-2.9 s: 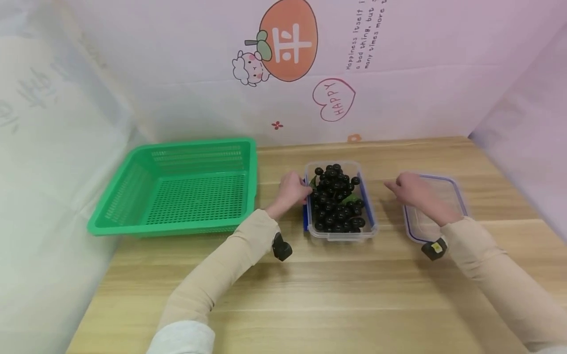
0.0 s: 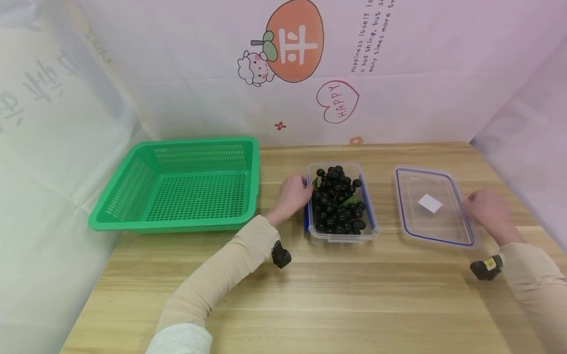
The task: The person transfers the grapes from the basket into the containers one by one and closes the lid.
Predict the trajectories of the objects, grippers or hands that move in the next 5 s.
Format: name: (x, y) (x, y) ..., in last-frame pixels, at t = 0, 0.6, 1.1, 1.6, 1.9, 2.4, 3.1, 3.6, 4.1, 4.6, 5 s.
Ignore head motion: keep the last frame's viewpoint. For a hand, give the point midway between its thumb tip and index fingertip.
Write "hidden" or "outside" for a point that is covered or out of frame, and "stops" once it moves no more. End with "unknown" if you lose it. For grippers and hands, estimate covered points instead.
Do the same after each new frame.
clear plastic lid with blue rim: (433, 206) (417, 198) (403, 196) (394, 196) (387, 194) (386, 188) (403, 176) (402, 154) (382, 154) (365, 174) (356, 183)
left hand: (315, 189) (339, 179) (365, 187) (362, 186) (357, 184) (353, 179) (356, 170) (355, 163) (347, 159) (338, 167) (329, 175)
right hand: (477, 209) (459, 199) (443, 191) (431, 189) (424, 184) (424, 176) (424, 173) (426, 171) (418, 174) (406, 182) (396, 188)

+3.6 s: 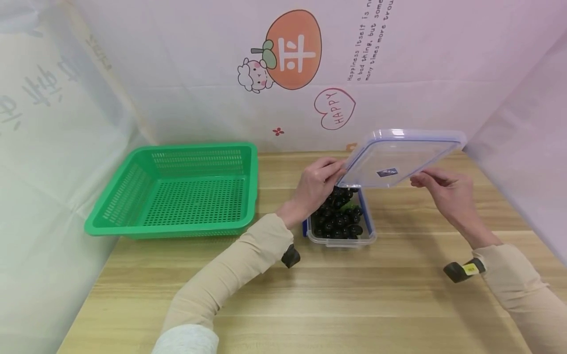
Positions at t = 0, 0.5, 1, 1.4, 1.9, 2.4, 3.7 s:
clear plastic lid with blue rim: (398, 159) (379, 159) (362, 179) (353, 188) (347, 193) (340, 197) (339, 200)
left hand: (353, 167) (345, 164) (336, 171) (327, 179) (319, 184) (315, 188) (315, 193)
right hand: (421, 176) (413, 179) (402, 186) (392, 193) (381, 194) (374, 199) (371, 201)

